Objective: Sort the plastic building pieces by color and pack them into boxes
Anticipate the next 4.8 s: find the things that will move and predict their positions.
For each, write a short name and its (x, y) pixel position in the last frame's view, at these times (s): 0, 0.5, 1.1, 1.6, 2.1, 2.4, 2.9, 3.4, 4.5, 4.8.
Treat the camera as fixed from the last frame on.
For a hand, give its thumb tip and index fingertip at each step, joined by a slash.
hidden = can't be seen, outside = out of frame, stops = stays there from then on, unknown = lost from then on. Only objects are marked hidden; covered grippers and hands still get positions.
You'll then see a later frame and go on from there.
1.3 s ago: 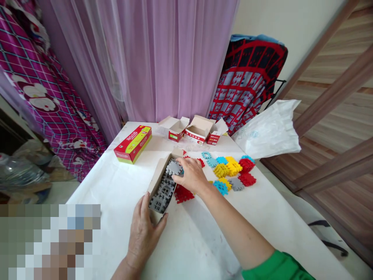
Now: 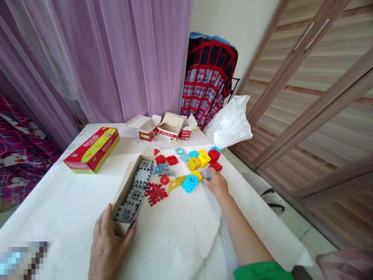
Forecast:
grey plastic gear: (206, 173) (210, 174) (138, 185) (138, 186) (132, 196) (132, 196) (132, 196) (132, 196) hidden hidden
grey plastic lattice piece: (164, 169) (164, 169) (164, 169) (164, 169) (164, 169) (164, 169) (165, 170) (166, 171) (126, 200) (126, 202)
right hand: (205, 178)/(209, 169) (207, 177)/(212, 169) (141, 195)/(142, 178) (137, 199)/(140, 183) (143, 196)/(143, 191) (179, 169)/(177, 168) (168, 177)/(167, 168) (170, 178)/(166, 169) (140, 195)/(124, 192) (151, 172)/(138, 170)

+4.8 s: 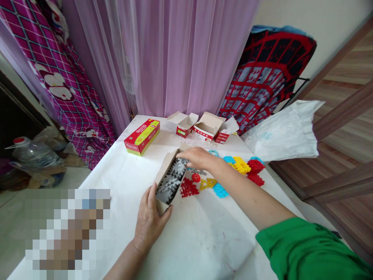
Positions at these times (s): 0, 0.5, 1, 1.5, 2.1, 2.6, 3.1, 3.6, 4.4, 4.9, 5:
long blue cardboard box: (171, 180) (170, 181) (170, 182) (168, 183) (165, 177) (165, 177) (165, 176) stops
left hand: (167, 203)/(154, 183) (167, 203)/(154, 183) (168, 203)/(154, 183) (163, 202)/(152, 182) (134, 198)/(119, 183) (129, 199)/(133, 185) (143, 189)/(143, 184) (137, 178)/(133, 165) (117, 157)/(130, 156) (116, 161)/(134, 161) (114, 161)/(135, 163)
right hand: (187, 165)/(176, 160) (181, 166)/(176, 166) (175, 177)/(172, 177) (176, 167)/(177, 167) (200, 150)/(195, 151) (200, 150)/(196, 150) (189, 161)/(187, 158) (189, 168)/(184, 164) (192, 141)/(183, 145) (187, 147)/(184, 152) (186, 150)/(184, 154)

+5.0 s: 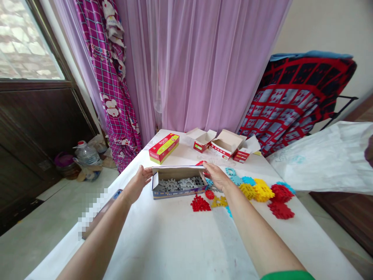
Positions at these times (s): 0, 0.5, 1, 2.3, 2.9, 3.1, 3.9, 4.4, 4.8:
long blue cardboard box: (179, 183) (179, 183) (178, 183) (178, 184) (177, 185) (178, 184) (178, 185) (170, 163) (160, 138)
left hand: (142, 165)/(156, 169) (157, 175)/(160, 169) (154, 179)/(153, 166) (165, 180)/(167, 175) (165, 184)/(169, 177) (166, 187)/(169, 178) (165, 196)/(169, 177) (159, 170)/(161, 157) (159, 140)/(154, 133)
right hand: (201, 163)/(198, 167) (202, 165)/(197, 167) (201, 163)/(196, 168) (195, 178)/(192, 172) (194, 185)/(191, 175) (194, 186)/(191, 175) (194, 187)/(189, 177) (214, 191)/(210, 179) (233, 206)/(229, 194)

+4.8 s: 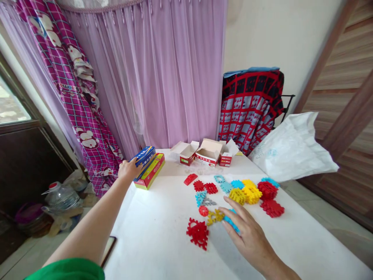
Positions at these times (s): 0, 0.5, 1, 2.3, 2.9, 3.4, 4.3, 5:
red carton with white interior: (188, 155) (188, 155) (188, 155) (188, 155) (188, 155) (188, 155) (186, 155) (173, 186)
left hand: (142, 164)/(135, 157) (148, 168)/(140, 156) (174, 219)/(170, 206) (181, 207)/(178, 199) (181, 208)/(181, 201) (174, 194)/(175, 189) (167, 193)/(166, 188) (168, 199)/(160, 187)
right hand: (225, 221)/(219, 208) (241, 237)/(233, 226) (287, 239)/(280, 229) (262, 242)/(258, 227) (243, 233)/(244, 218) (244, 212)/(240, 202) (185, 158)/(187, 159) (178, 206)/(178, 211)

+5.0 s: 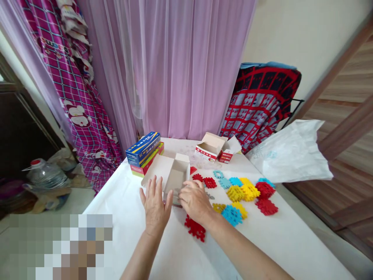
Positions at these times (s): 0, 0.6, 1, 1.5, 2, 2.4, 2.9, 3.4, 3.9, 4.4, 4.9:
red carton with white interior: (177, 178) (173, 184) (173, 191) stops
left hand: (169, 191)/(161, 177) (171, 206)/(171, 198) (166, 204)/(165, 200) (163, 218)/(165, 212) stops
right hand: (178, 199)/(178, 204) (197, 208)/(191, 199) (232, 219)/(223, 212) (196, 237)/(189, 221) (196, 236)/(191, 222) (196, 235)/(193, 226) (235, 216)/(228, 213) (230, 219)/(229, 203) (230, 221)/(229, 204) (223, 207)/(218, 203) (200, 187)/(197, 188)

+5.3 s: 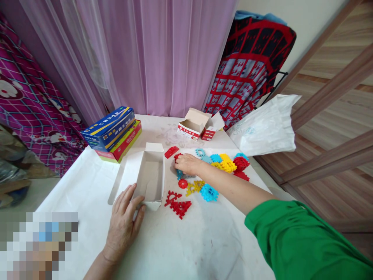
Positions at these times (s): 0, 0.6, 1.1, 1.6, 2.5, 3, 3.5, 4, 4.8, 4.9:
right hand: (182, 170)/(178, 171) (225, 142)/(221, 141) (211, 197)/(211, 182) (206, 197)/(207, 181) (205, 201)/(202, 182) (240, 184)/(235, 179) (227, 192)/(220, 182) (215, 194)/(213, 179) stops

